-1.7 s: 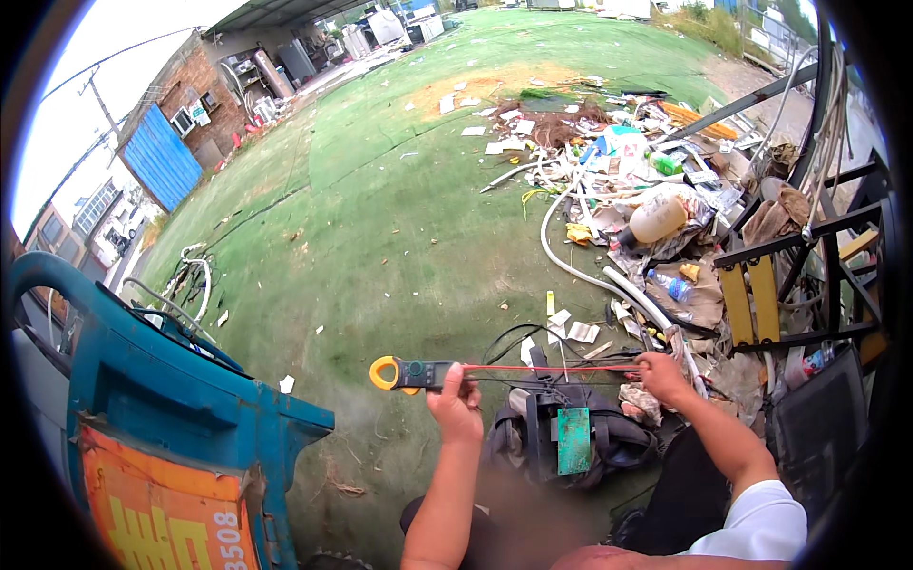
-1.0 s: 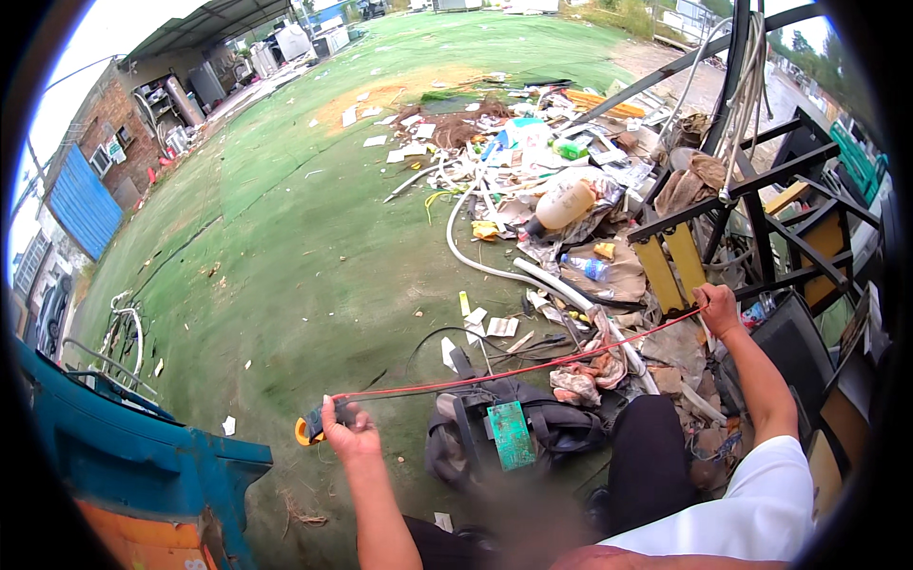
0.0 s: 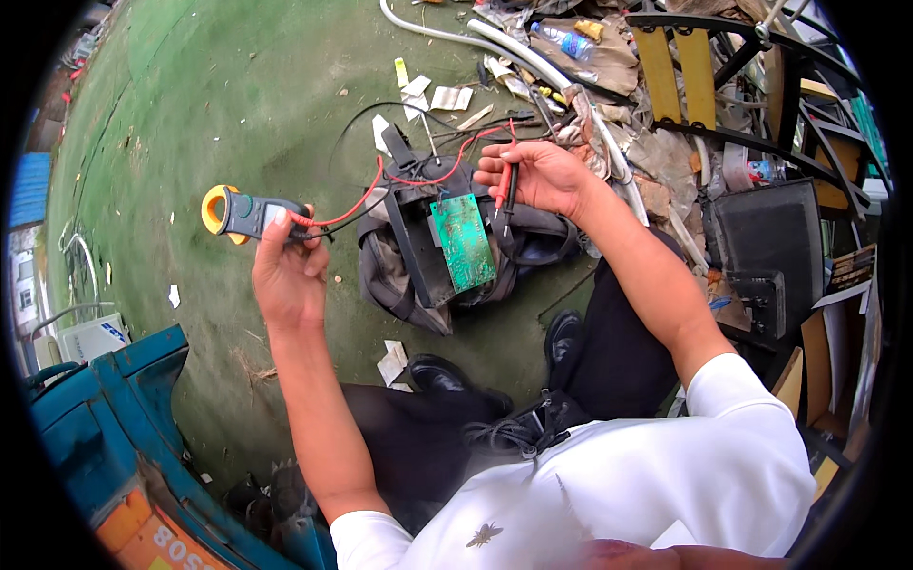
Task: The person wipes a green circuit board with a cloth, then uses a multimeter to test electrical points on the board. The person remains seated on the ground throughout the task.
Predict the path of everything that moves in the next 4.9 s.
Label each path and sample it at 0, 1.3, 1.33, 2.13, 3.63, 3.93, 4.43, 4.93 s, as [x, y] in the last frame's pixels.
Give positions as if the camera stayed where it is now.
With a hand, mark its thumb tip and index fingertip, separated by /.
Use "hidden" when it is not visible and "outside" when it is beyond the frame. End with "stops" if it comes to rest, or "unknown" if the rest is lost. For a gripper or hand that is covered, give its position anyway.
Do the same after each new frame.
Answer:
clamp multimeter with yellow jaws: [254, 217] [403, 231] [405, 232] [423, 228] [377, 233] stops
red and black test probes: [508, 182] [478, 182] [476, 184] [452, 205] [502, 164] [517, 188] [499, 183] [502, 186]
small yellow-handled tool: hidden hidden hidden hidden hidden [484, 292] [386, 269] [369, 267]
left hand: [281, 218]/[291, 210] [440, 271]/[421, 250] [441, 272]/[421, 250] [457, 279]/[438, 249] [386, 258]/[356, 254] [496, 288]/[482, 278] [417, 260]/[386, 251] [397, 257]/[391, 264]
right hand: [503, 149]/[487, 153] [459, 176]/[455, 184] [457, 179]/[454, 185] [434, 234]/[457, 237] [485, 156]/[488, 174] [500, 183]/[499, 195] [484, 179]/[484, 190] [487, 174]/[485, 196]

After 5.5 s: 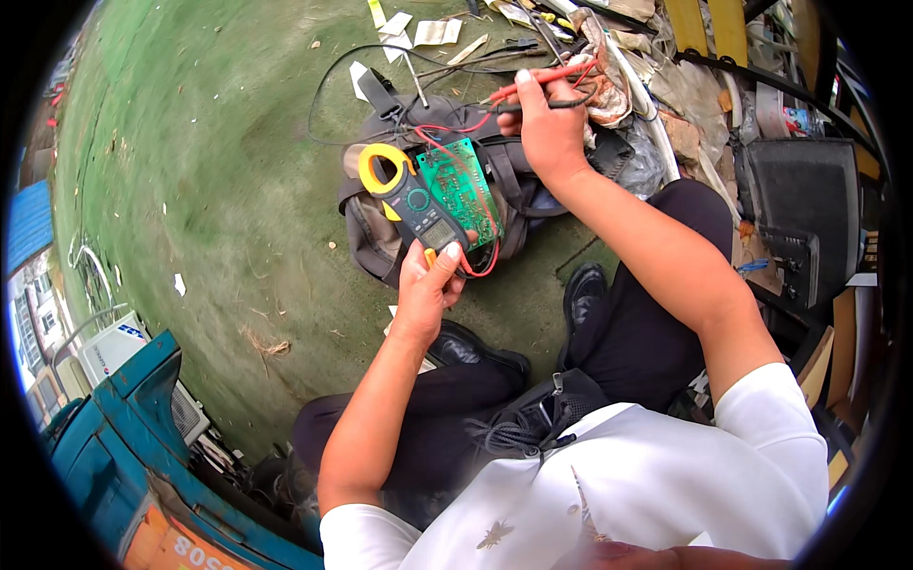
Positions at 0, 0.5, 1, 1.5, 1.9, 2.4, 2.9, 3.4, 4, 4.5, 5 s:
clamp multimeter with yellow jaws: [414, 202] [383, 188] [379, 171] [377, 174] [378, 175] [378, 175] [381, 174] [384, 174] [386, 175] [391, 169] [393, 169]
red and black test probes: [535, 91] [493, 135] [487, 131] [487, 151] stops
small yellow-handled tool: [431, 258] [409, 241] [401, 224] stops
left hand: [453, 240]/[458, 236] [429, 219]/[429, 208] [421, 205]/[422, 193] [419, 208]/[420, 200] [421, 210]/[421, 201] [421, 209]/[422, 199] [420, 208]/[424, 197] [423, 210]/[426, 199] [426, 211]/[425, 203] stops
right hand: [515, 79]/[510, 93] [477, 123]/[469, 132] [467, 123]/[464, 128] [471, 139]/[465, 151] [472, 140]/[465, 150] [471, 140]/[466, 150] [471, 141]/[465, 151] stops

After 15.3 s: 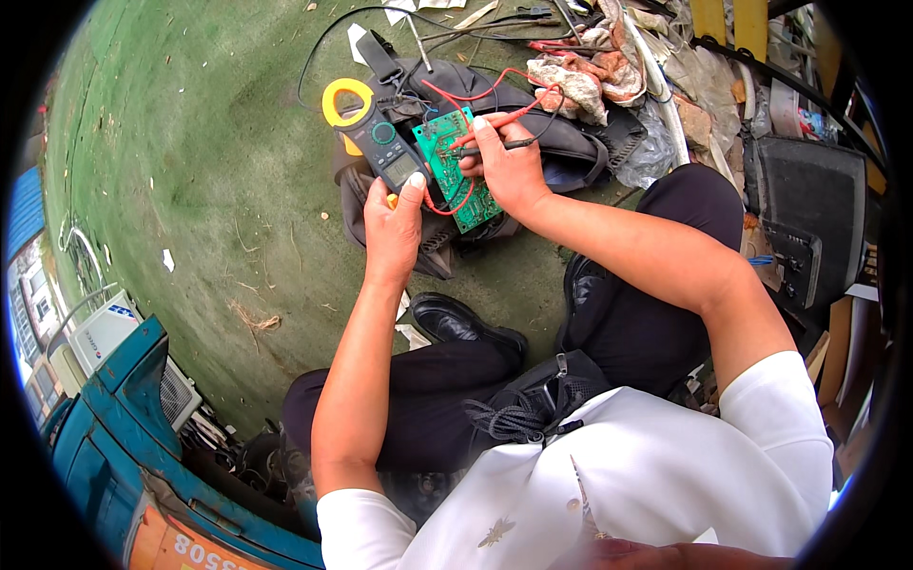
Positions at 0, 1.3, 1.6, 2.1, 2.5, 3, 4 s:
clamp multimeter with yellow jaws: [379, 138] [382, 137] [383, 137] [383, 137] [384, 136] [377, 137] [361, 134]
red and black test probes: [494, 135] [493, 130] [493, 130] [491, 130] [491, 128] [512, 98] [493, 137]
small yellow-handled tool: [392, 201] [393, 201] [393, 201] [394, 201] [391, 200] [388, 201] [374, 197]
left hand: [418, 171]/[419, 168] [422, 172]/[424, 169] [421, 172]/[423, 169] [422, 172]/[423, 169] [421, 172]/[423, 168] [414, 171]/[420, 168] [397, 168]/[406, 172]
right hand: [479, 120]/[471, 129] [476, 117]/[468, 127] [476, 117]/[468, 128] [473, 117]/[468, 129] [469, 117]/[465, 129] [500, 85]/[496, 109] [472, 126]/[488, 152]

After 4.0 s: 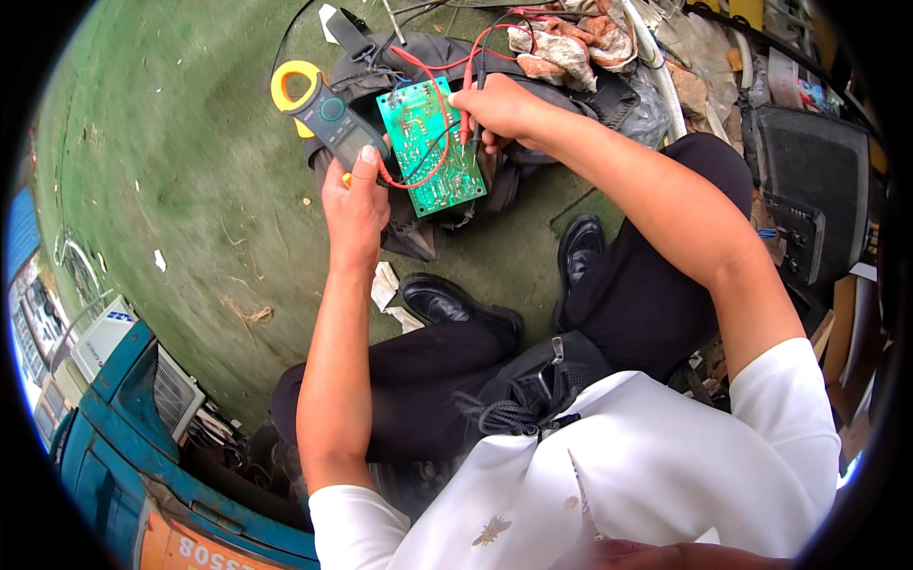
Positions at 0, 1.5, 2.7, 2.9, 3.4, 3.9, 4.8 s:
clamp multimeter with yellow jaws: [330, 115] [323, 123] [321, 125] [321, 125] [320, 126] [316, 127] [380, 133]
green circuit board: [431, 145] [423, 150] [424, 151] [424, 152] [425, 151] [424, 148] [449, 137]
small yellow-handled tool: [347, 180] [341, 183] [340, 186] [340, 186] [339, 188] [342, 194] [413, 205]

